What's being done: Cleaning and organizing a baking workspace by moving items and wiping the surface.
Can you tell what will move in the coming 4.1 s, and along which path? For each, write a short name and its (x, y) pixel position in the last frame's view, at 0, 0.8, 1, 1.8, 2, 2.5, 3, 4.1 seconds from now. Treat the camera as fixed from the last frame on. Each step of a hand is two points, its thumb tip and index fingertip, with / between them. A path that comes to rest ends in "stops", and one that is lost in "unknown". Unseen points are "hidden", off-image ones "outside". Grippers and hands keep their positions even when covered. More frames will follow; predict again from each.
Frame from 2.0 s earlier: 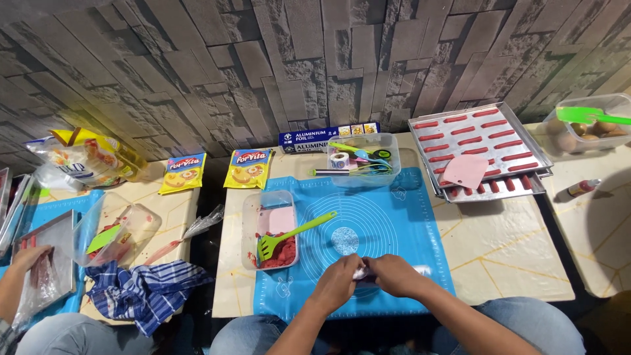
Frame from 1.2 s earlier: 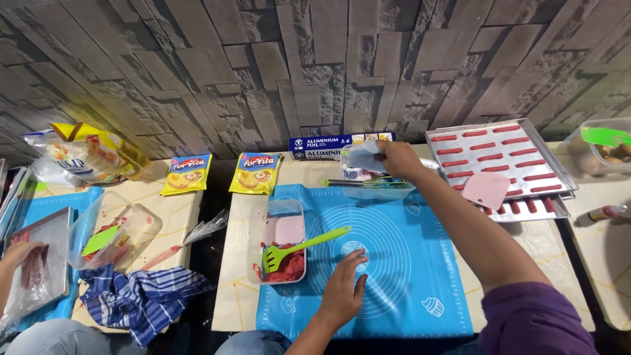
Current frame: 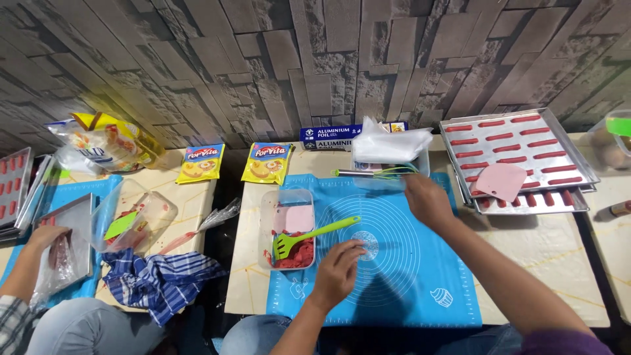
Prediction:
clear tub of red dough with spatula and scraper: (288, 229) (288, 229) (305, 235) (404, 228) stops
left hand: (357, 258)/(366, 250) (262, 243)/(263, 240) (275, 244)/(277, 241) (377, 206)/(377, 209) (376, 198)/(379, 201) (297, 232)/(285, 219) (280, 263)/(268, 257) (274, 265)/(265, 260)
right hand: (407, 188)/(404, 181) (437, 258)/(430, 249) (430, 258)/(422, 253) (459, 230)/(444, 237) (458, 229)/(443, 239) (462, 261)/(474, 246) (460, 266)/(467, 253) (465, 270)/(469, 256)

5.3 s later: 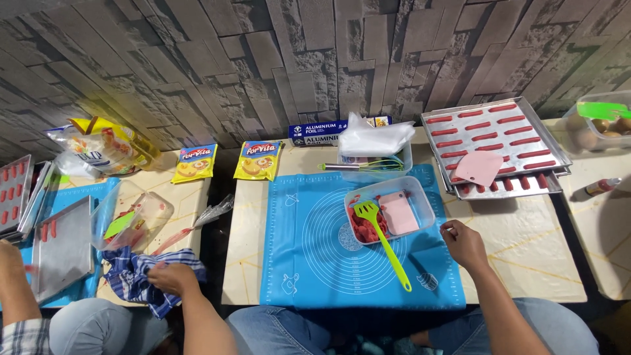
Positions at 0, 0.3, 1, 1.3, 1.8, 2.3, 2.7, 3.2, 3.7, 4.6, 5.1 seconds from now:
clear tub of red dough with spatula and scraper: (389, 211) (389, 211) (389, 211) (389, 211) (389, 211) (387, 211) (353, 205) (318, 209) stops
blue and white checked cloth: (150, 278) (185, 266) (322, 291) (328, 274) (340, 286) (394, 306) (438, 248) (411, 220) (396, 331) (452, 237) (484, 236)
left hand: (168, 272)/(162, 262) (172, 263)/(167, 260) (294, 296)/(304, 298) (324, 306)/(312, 248) (342, 284)/(341, 261) (364, 219)/(346, 215) (334, 213)/(332, 213) (295, 214)/(290, 213) (289, 214)/(291, 215) (294, 214)/(289, 214) (295, 214)/(288, 213)
right hand: (444, 231)/(444, 228) (442, 224)/(441, 220) (344, 277)/(333, 254) (350, 271)/(341, 245) (342, 300)/(328, 260) (398, 306)/(373, 292) (450, 247)/(426, 220) (394, 219)/(394, 192) (395, 344)/(371, 335) (450, 233)/(446, 216) (478, 233)/(468, 210)

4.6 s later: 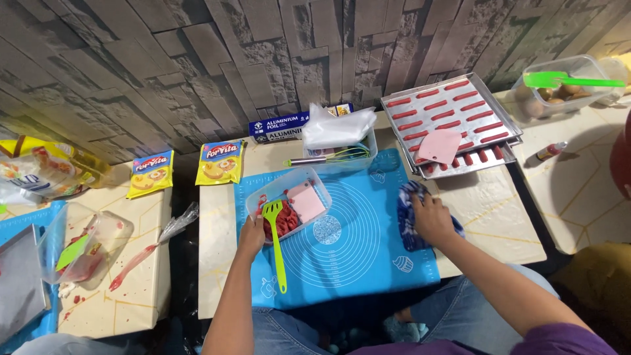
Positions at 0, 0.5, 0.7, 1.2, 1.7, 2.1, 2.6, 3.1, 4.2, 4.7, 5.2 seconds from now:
blue and white checked cloth: (422, 215) (450, 210) (447, 230) (442, 260) (388, 198) (392, 283) (410, 202) (459, 223) (406, 227) (406, 259) (368, 239)
right hand: (420, 211)/(415, 195) (445, 208)/(434, 187) (441, 233)/(431, 208) (437, 253)/(416, 237) (378, 203)/(367, 182) (399, 296)/(369, 289) (403, 206)/(390, 182) (450, 218)/(439, 206) (406, 233)/(385, 212) (410, 253)/(398, 244) (365, 248)/(341, 230)

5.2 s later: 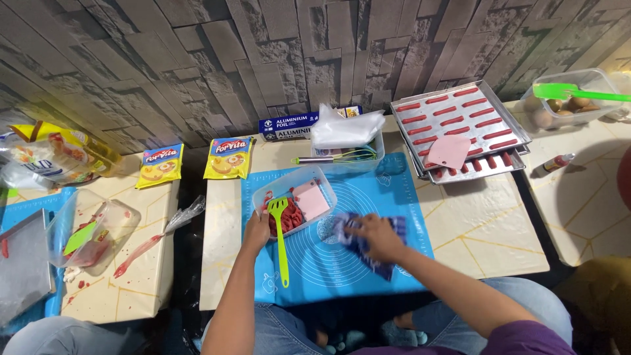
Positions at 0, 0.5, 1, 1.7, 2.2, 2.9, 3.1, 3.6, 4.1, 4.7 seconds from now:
translucent plastic piping bags: (346, 129) (346, 129) (346, 129) (346, 129) (346, 129) (369, 167) (386, 202) (477, 191) stops
clear tub of red dough with spatula and scraper: (294, 202) (295, 202) (294, 203) (283, 204) (283, 202) (285, 202) (285, 202) (284, 203) (286, 201) (280, 194)
blue and white checked cloth: (371, 241) (376, 267) (366, 240) (353, 335) (353, 335) (353, 335) (353, 335) (353, 335) (353, 335) hidden
clear utensil tub with whisk: (349, 153) (349, 153) (349, 153) (349, 153) (351, 152) (375, 187) (393, 222) (479, 211) stops
left hand: (270, 208)/(264, 208) (270, 208)/(264, 208) (270, 204)/(264, 207) (257, 208)/(253, 212) (259, 206)/(254, 210) (260, 206)/(253, 208) (260, 206)/(254, 208) (256, 207)/(257, 207) (257, 208)/(257, 210) (221, 209)/(232, 207)
right hand: (367, 249)/(344, 230) (374, 275)/(350, 258) (356, 248)/(341, 227) (357, 251)/(338, 225) (373, 146)/(396, 145) (405, 200)/(409, 181) (430, 232)/(430, 210) (514, 228)/(513, 217) (402, 320)/(399, 311) (227, 231)/(229, 216)

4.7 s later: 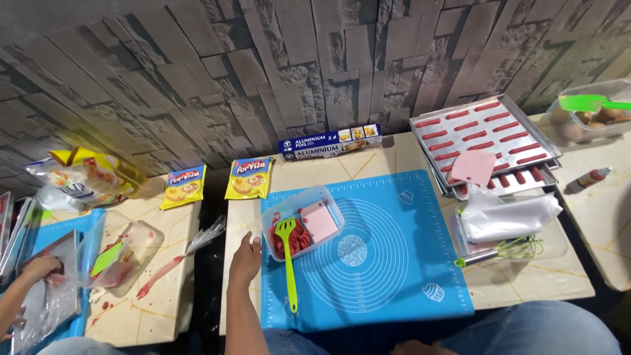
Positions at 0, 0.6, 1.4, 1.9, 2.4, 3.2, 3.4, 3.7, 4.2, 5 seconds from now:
clear tub of red dough with spatula and scraper: (302, 224) (302, 224) (301, 231) (297, 237) stops
blue and white checked cloth: hidden hidden (388, 211) (390, 189) (397, 199) (399, 196) (399, 197) (400, 187) (390, 203) (384, 142)
blue aluminium foil box: (330, 142) (330, 142) (330, 142) (330, 142) (334, 143) (328, 144) (332, 138) (369, 214) (365, 286) (361, 284)
left hand: (241, 240)/(252, 237) (257, 215)/(263, 209) (263, 232)/(264, 223) (243, 217)/(243, 207) (326, 159)/(329, 143) (325, 157)/(319, 142) (332, 158)/(317, 139) (356, 243)/(346, 208) (358, 305)/(360, 272) (349, 305)/(358, 270)
right hand: (246, 261)/(249, 246) (247, 252)/(252, 243) (393, 215)/(382, 168) (367, 218)/(364, 188) (389, 209)/(378, 206) (393, 205)/(379, 202) (393, 202)/(385, 203) (396, 197)/(380, 185) (375, 233)/(361, 204) (386, 149)/(374, 139)

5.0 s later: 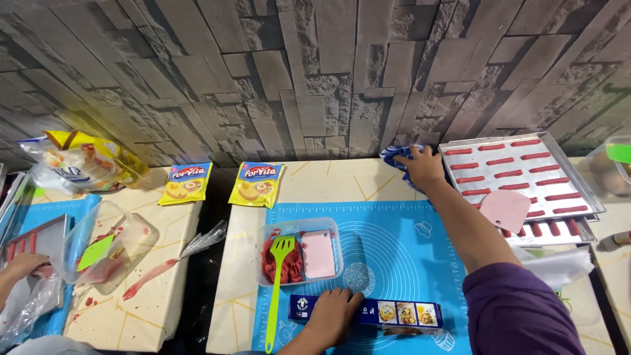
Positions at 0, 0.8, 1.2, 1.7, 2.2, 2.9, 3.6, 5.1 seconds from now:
blue and white checked cloth: (406, 163) (390, 170) (431, 219) (407, 193) (421, 200) (357, 201) (340, 186) (390, 173)
left hand: (348, 332)/(362, 296) (354, 321)/(362, 295) (350, 322)/(360, 295) (350, 324)/(362, 294) (348, 325)/(361, 295) (354, 306)/(361, 296) (358, 321)/(363, 298) (357, 324)/(362, 297)
right hand: (406, 169)/(394, 156) (377, 169)/(363, 157) (413, 182)/(420, 183) (397, 169)/(402, 169) (407, 169)/(413, 167) (343, 212)/(321, 208) (320, 194)/(303, 192) (359, 168)/(362, 157)

